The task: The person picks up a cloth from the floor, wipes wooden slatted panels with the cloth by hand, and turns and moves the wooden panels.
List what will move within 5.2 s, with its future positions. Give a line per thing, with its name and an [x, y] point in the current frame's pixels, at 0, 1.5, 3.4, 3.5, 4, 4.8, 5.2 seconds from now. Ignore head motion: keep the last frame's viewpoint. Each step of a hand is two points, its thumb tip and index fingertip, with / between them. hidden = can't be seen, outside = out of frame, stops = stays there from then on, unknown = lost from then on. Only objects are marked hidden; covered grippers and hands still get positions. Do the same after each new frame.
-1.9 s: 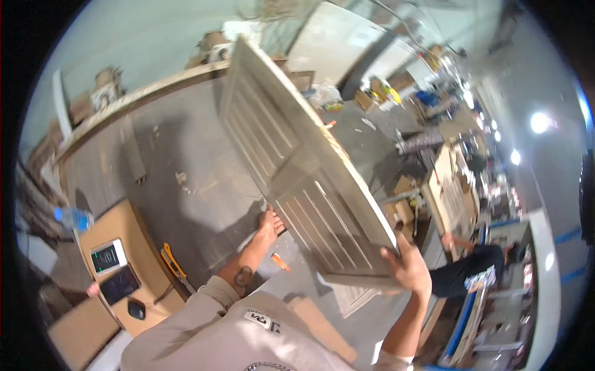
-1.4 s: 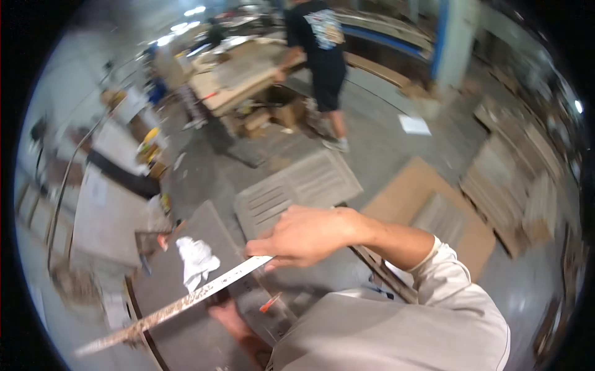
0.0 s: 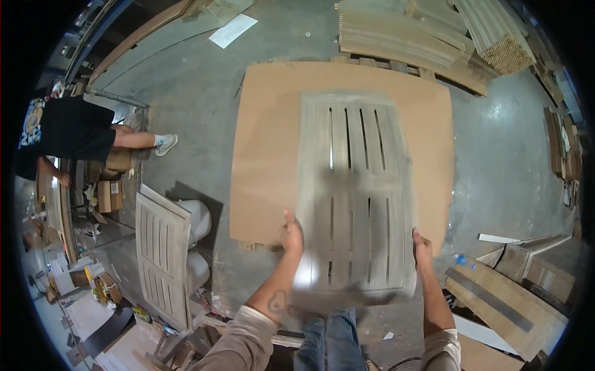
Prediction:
grey slatted wooden panel: [355, 190] [317, 204] hidden hidden hidden hidden hidden
grey slatted wooden panel: [163, 258] [163, 258] [165, 273] [161, 273] [135, 298] outside outside
left hand: [286, 212]/[295, 223] [272, 370]/outside [173, 299]/[180, 294] [157, 295]/[163, 292] [114, 330]/[124, 329] outside outside
right hand: [416, 230]/[414, 245] [284, 291]/[289, 289] [181, 215]/[184, 201] [173, 204]/[178, 193] [120, 242]/[132, 232] outside outside

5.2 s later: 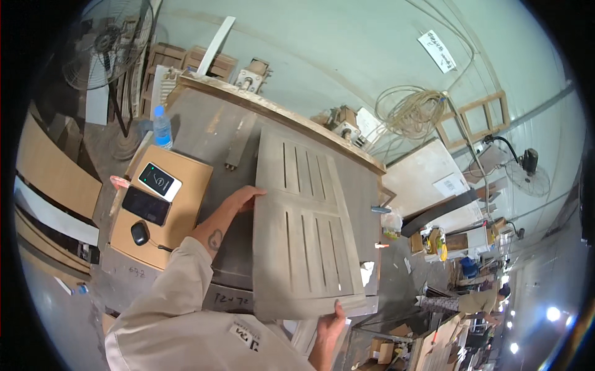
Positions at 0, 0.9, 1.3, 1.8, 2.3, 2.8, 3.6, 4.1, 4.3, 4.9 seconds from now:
grey slatted wooden panel: [302, 209] [281, 195] [283, 196] [276, 200] [276, 196] [272, 203] stops
left hand: [266, 191]/[268, 193] [237, 252]/[228, 235] [236, 240]/[232, 223] [231, 244]/[228, 229] [243, 197]/[234, 177] [250, 161]/[235, 147] unknown
right hand: [340, 304]/[343, 296] [317, 281]/[321, 280] [302, 278]/[317, 266] [302, 282]/[317, 271] [305, 244]/[318, 237] [305, 205]/[316, 197] [306, 203]/[317, 195] [306, 203]/[317, 195] [308, 203]/[319, 195] [308, 192]/[319, 184]

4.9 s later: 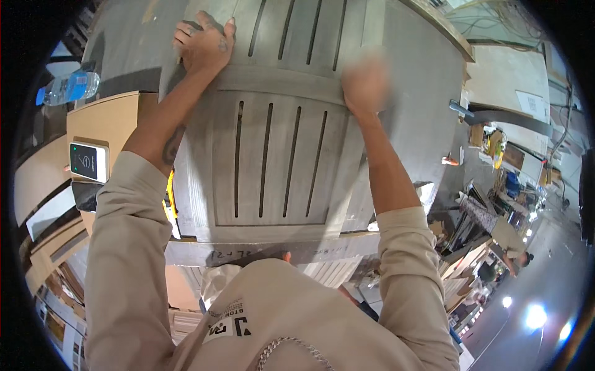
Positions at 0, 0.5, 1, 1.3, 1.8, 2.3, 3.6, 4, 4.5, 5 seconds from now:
white cloth: [425, 195] [425, 195] [425, 195] [425, 195] [425, 195] [402, 195] [289, 207] [292, 205] [290, 206] [290, 211]
left hand: [234, 24]/[201, 16] [232, 22]/[198, 13] [235, 21]/[199, 12] [230, 22]/[195, 14] [228, 21]/[197, 15] [229, 81]/[203, 61] [221, 127]/[210, 103] stops
right hand: [354, 67]/[374, 54] [360, 66]/[376, 53] [363, 65]/[376, 54] [360, 65]/[374, 53] [393, 94]/[396, 87] [390, 186]/[401, 188] [225, 225]/[214, 215] [230, 223]/[217, 214] [236, 225]/[220, 215] [235, 228]/[226, 214]

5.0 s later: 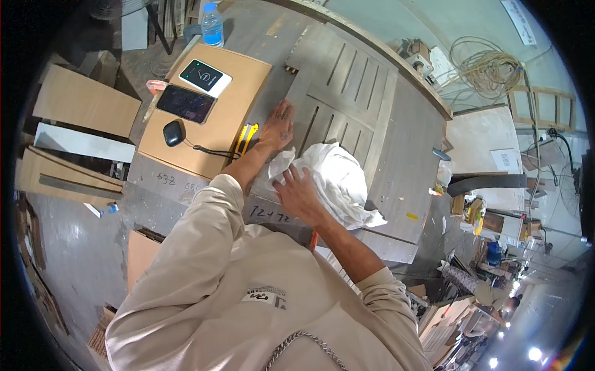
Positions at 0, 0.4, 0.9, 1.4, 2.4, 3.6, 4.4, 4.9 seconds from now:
white cloth: [333, 183] [343, 181] [344, 212] [322, 191] [325, 191] [368, 211] [380, 233] [377, 232]
left hand: [290, 124]/[291, 107] [291, 124]/[291, 108] [338, 205]/[339, 205] [255, 203]/[257, 187] [250, 218]/[255, 190] [252, 193]/[248, 183] [265, 180]/[244, 177] [253, 180]/[246, 179]
right hand: [282, 194]/[276, 182] [366, 171]/[351, 170] [359, 187]/[359, 174] [275, 205]/[271, 185] [271, 205]/[275, 185] [344, 210]/[351, 198] [358, 234]/[370, 236] [357, 237]/[369, 239]

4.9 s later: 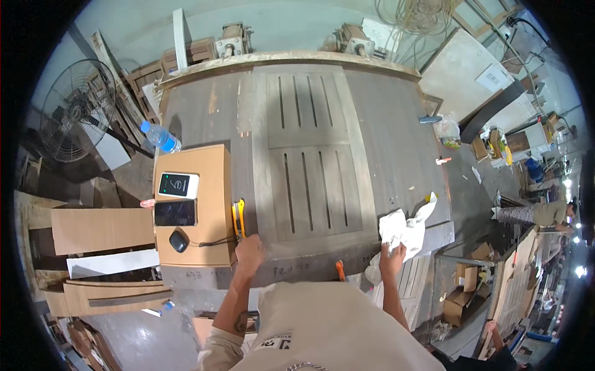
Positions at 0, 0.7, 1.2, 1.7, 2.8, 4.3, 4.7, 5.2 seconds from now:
grey slatted wooden panel: [309, 143] [308, 143] [307, 142] [309, 141] [382, 150] [373, 120] [348, 134] [328, 134]
white cloth: [402, 232] [426, 201] [411, 211] stops
left hand: [264, 245]/[258, 246] [268, 211]/[255, 199] [275, 220]/[255, 207] [267, 218]/[250, 212] [383, 170]/[384, 163] [314, 196]/[324, 204] [250, 192]/[261, 194] [206, 217]/[233, 199]
right hand: [385, 246]/[398, 241] [448, 200]/[456, 196] [358, 214]/[372, 202] [357, 219]/[369, 205] [414, 153]/[403, 143] [446, 152]/[437, 147] [427, 134]/[413, 134] [439, 171]/[417, 170]

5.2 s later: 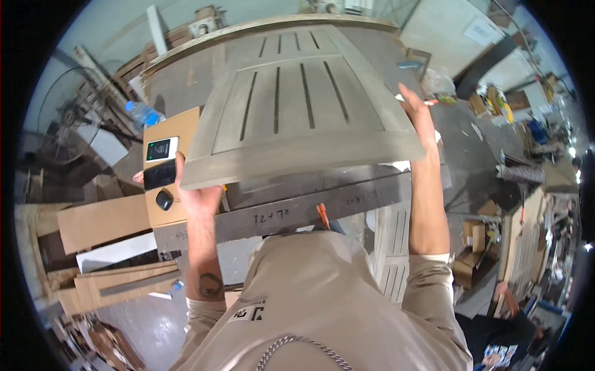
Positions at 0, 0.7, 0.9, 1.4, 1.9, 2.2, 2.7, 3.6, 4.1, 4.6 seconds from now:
grey slatted wooden panel: [293, 79] [331, 75] [335, 72] [330, 76] [329, 72] [324, 76] [327, 80] [302, 104] stops
white cloth: [402, 164] [391, 135] [384, 141] [383, 151] [393, 154] [382, 150] [387, 131] [388, 153] [395, 159] [396, 164]
left hand: [176, 160]/[199, 141] [274, 161]/[283, 141] [274, 154]/[283, 131] [271, 150]/[284, 127] [277, 147]/[291, 123] [279, 156]/[289, 134] [286, 166]/[294, 149] [299, 196]/[312, 200] [306, 182]/[305, 188] [326, 173]/[315, 161]
right hand: [401, 87]/[380, 93] [389, 144]/[388, 134] [375, 171]/[376, 160] [356, 173]/[350, 167] [345, 165]/[341, 156] [346, 164]/[341, 155] [393, 149]/[398, 148] [410, 161]/[405, 159] [417, 156]/[417, 153] [359, 182]/[373, 175]

